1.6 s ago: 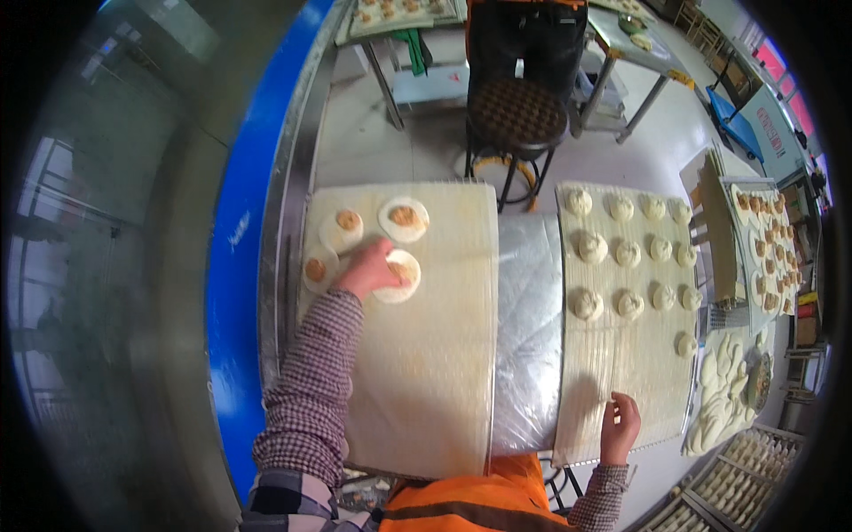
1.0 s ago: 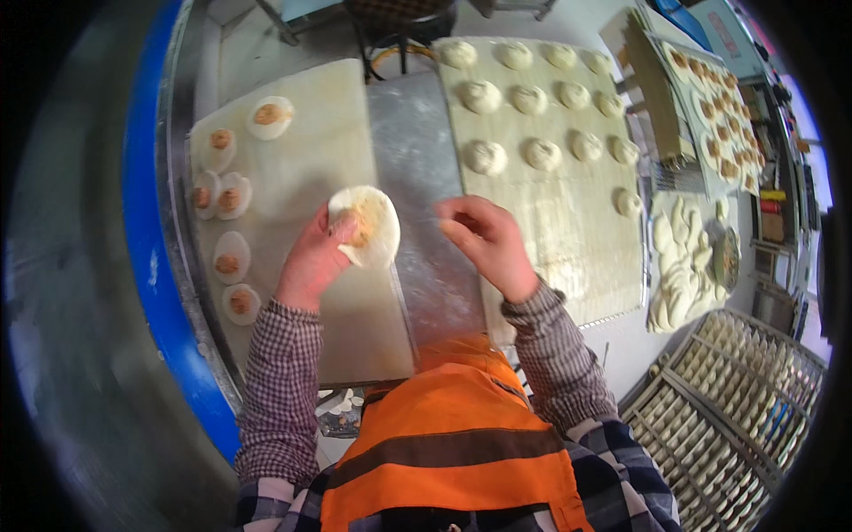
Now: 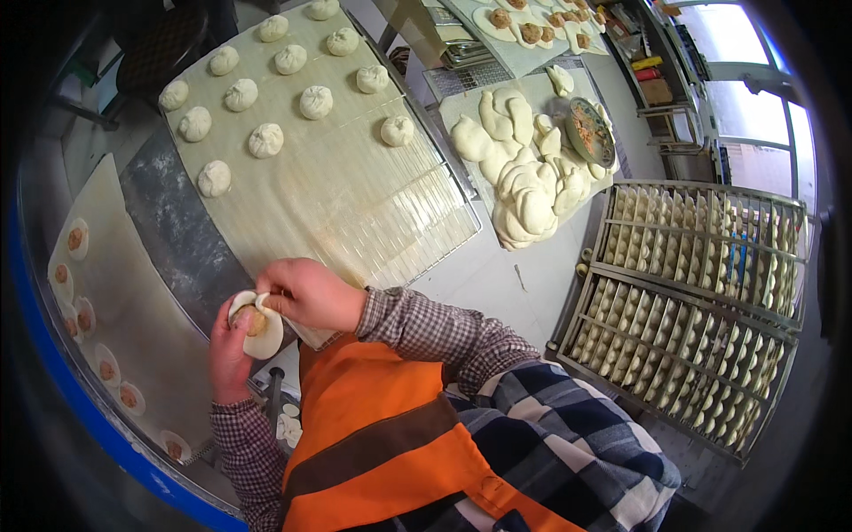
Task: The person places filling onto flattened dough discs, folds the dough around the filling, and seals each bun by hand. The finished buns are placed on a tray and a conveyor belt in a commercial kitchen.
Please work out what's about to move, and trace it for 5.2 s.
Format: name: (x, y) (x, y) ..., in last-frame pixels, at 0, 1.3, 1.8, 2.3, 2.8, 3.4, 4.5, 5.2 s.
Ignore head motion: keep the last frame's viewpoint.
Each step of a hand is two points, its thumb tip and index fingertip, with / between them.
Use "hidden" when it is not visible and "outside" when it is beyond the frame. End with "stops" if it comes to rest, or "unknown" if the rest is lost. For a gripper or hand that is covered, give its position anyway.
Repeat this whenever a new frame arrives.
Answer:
dough wrapper with filling: (256, 325) (292, 315) (293, 308) (290, 296) (286, 296) (288, 303) (289, 317) (294, 313)
left hand: (252, 309)/(249, 286) (298, 312)/(294, 291) (298, 307)/(294, 286) (286, 298)/(289, 279) (260, 290)/(275, 276) (248, 290)/(284, 284) (274, 302)/(289, 292) (258, 282)/(296, 291)
right hand: (271, 299)/(263, 283) (303, 303)/(297, 290) (304, 296)/(297, 281) (305, 290)/(301, 280) (305, 293)/(306, 284) (307, 296)/(301, 288) (312, 310)/(305, 298) (309, 318)/(299, 304)

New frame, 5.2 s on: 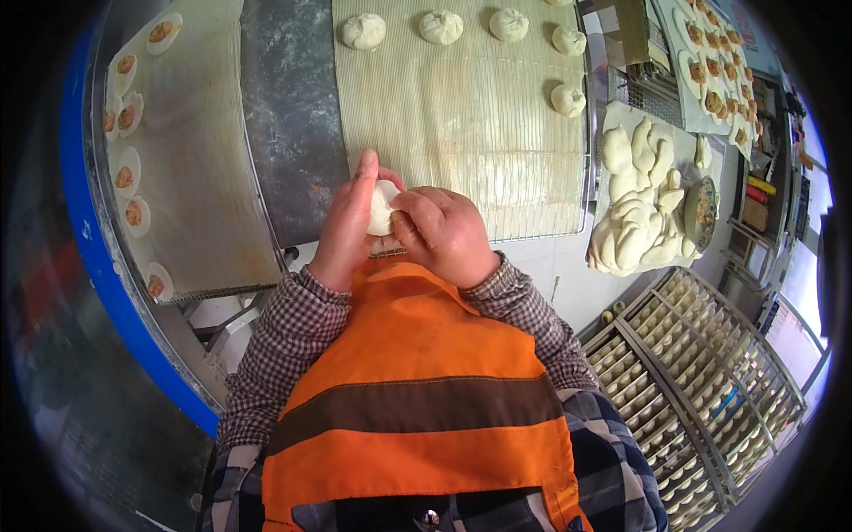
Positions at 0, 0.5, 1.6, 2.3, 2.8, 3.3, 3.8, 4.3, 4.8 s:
dough wrapper with filling: (383, 207) (430, 197) (511, 89) stops
dough wrapper with filling: (158, 282) (158, 282) (179, 279) (197, 265) (278, 248) (333, 224) (355, 216) (357, 213) (362, 209)
left hand: (363, 154)/(395, 186) (415, 136)/(450, 168) (177, 292)/(161, 276) (195, 272)/(195, 246) (287, 243)/(293, 218) (340, 218)/(343, 194) (365, 212)/(368, 183) (368, 205)/(372, 182) (370, 209)/(377, 183)
right hand: (398, 221)/(399, 200) (438, 212)/(448, 191) (409, 142)/(405, 124) (202, 235)/(202, 224) (300, 221)/(295, 209) (358, 207)/(360, 198) (385, 201)/(386, 193) stops

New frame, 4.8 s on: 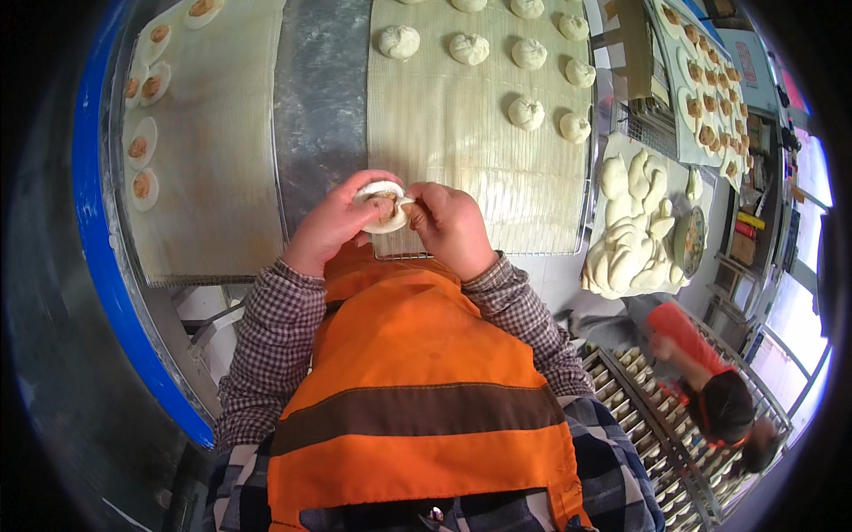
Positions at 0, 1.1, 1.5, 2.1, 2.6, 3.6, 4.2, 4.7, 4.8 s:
dough wrapper with filling: (382, 206) (391, 206) (383, 192) (383, 202) (387, 204) (387, 198) (421, 200) (474, 100) (474, 101)
left hand: (388, 208)/(396, 186) (393, 195)/(407, 182) (347, 160)/(384, 172) (355, 163)/(390, 180) (382, 170)/(399, 187) (376, 147)/(399, 177) (420, 141)/(437, 180) (268, 143)/(276, 138) (180, 182)/(172, 176)
right hand: (409, 205)/(409, 192) (411, 204)/(415, 193) (402, 202)/(408, 189) (400, 208)/(406, 192) (403, 210)/(407, 193) (404, 212)/(409, 192) (430, 217)/(434, 192) (470, 113)/(488, 80) (472, 115)/(492, 79)

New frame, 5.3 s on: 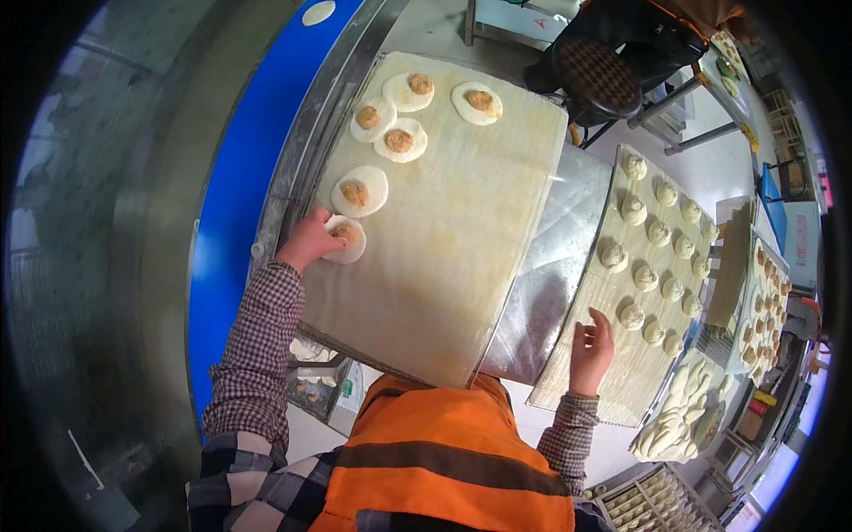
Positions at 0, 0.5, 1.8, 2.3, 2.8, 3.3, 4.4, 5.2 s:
dough wrapper with filling: (342, 238) (396, 292) (494, 360) (452, 309) (416, 291) (400, 298) (432, 293) (442, 319)
flat dough disc: (318, 13) (318, 13) (318, 13) (318, 13) (213, 351) (216, 409) (394, 239) (394, 239)
lump of meat filling: hidden hidden (231, 224) (231, 224) (203, 358) (219, 408) (395, 236) (395, 236)
left hand: (341, 243)/(328, 223) (394, 296)/(389, 269) (499, 361)/(502, 340) (326, 323)/(323, 300) (217, 357)/(203, 350) (219, 402)/(212, 408) (440, 289)/(442, 275) (451, 320)/(455, 315)
right hand: (579, 326)/(591, 310) (463, 303)/(461, 288) (512, 351)/(512, 344) (458, 296)/(448, 284) (422, 284)/(414, 276) (406, 281)/(397, 280) (457, 293)/(463, 282) (460, 314)/(460, 306)

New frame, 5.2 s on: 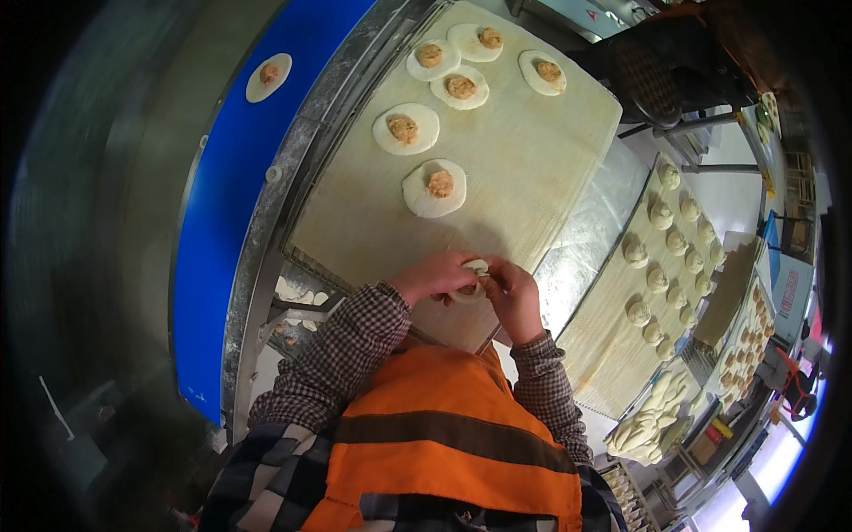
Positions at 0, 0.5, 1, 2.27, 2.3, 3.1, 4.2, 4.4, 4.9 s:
dough wrapper with filling: (470, 279) (496, 265) (473, 260) (473, 260) (473, 260) (473, 260) (473, 260) (471, 266) (492, 275)
dough wrapper with filling: (268, 77) (236, 147) (214, 235) (333, 230) stops
flat dough disc: hidden hidden (313, 18) (226, 212) (222, 220) (261, 304) (478, 145) stops
lump of meat filling: hidden hidden outside (203, 187) (200, 206) (261, 310) (480, 138) stops
dough wrapper with filling: hidden hidden (260, 66) (260, 66) (260, 66) (222, 200) (526, 119) stops
left hand: (479, 282)/(481, 277) (237, 158)/(222, 150) (206, 236)/(201, 227) (214, 216)/(212, 218) (207, 219)/(210, 222) (260, 305)/(259, 295) (462, 235)/(474, 211) (457, 266)/(465, 244) (485, 269)/(490, 252)
right hand: (488, 277)/(489, 269) (513, 269)/(516, 264) (528, 236)/(534, 220) (225, 164)/(226, 158) (217, 193)/(218, 184) (225, 199)/(228, 186) (512, 252)/(522, 239) (473, 280)/(487, 269) (500, 283)/(510, 273)

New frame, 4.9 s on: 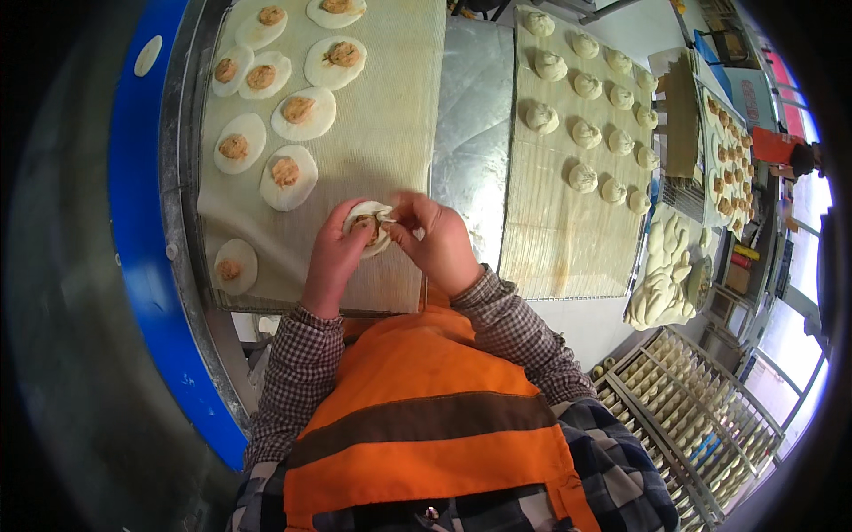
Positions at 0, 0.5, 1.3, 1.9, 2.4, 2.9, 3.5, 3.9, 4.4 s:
dough wrapper with filling: (369, 227) (373, 239) (350, 247) (365, 215) hidden hidden (350, 210) stops
plain dough disc: (148, 55) (148, 55) (148, 55) (148, 55) (163, 408) (160, 347) (127, 375) (147, 235) hidden
plain dough disc: hidden (156, 2) (156, 2) (156, 2) (156, 2) (186, 328) (121, 376) (148, 235) hidden
flat dough disc: hidden hidden hidden (114, 91) (114, 91) (134, 191) (142, 316) (315, 139) (410, 120)
lump of meat filling: hidden hidden hidden (110, 114) (110, 114) (147, 223) (215, 187) (306, 153) (394, 118)
plain dough disc: hidden hidden hidden hidden (88, 106) (88, 106) (88, 106) (133, 242) hidden
left hand: (369, 223)/(370, 203) (373, 229)/(378, 210) (323, 230)/(354, 236) (232, 295)/(227, 286) (201, 385)/(201, 383) (189, 335)/(177, 335) (159, 368)/(155, 360) (145, 232)/(140, 217) (162, 306)/(150, 296)
right hand: (392, 228)/(397, 213) (395, 235)/(396, 224) (374, 239)/(375, 232) (396, 201)/(397, 196) (188, 177)/(183, 168) (159, 212)/(153, 204) (169, 314)/(160, 298) (312, 162)/(323, 120) (387, 171)/(401, 138)

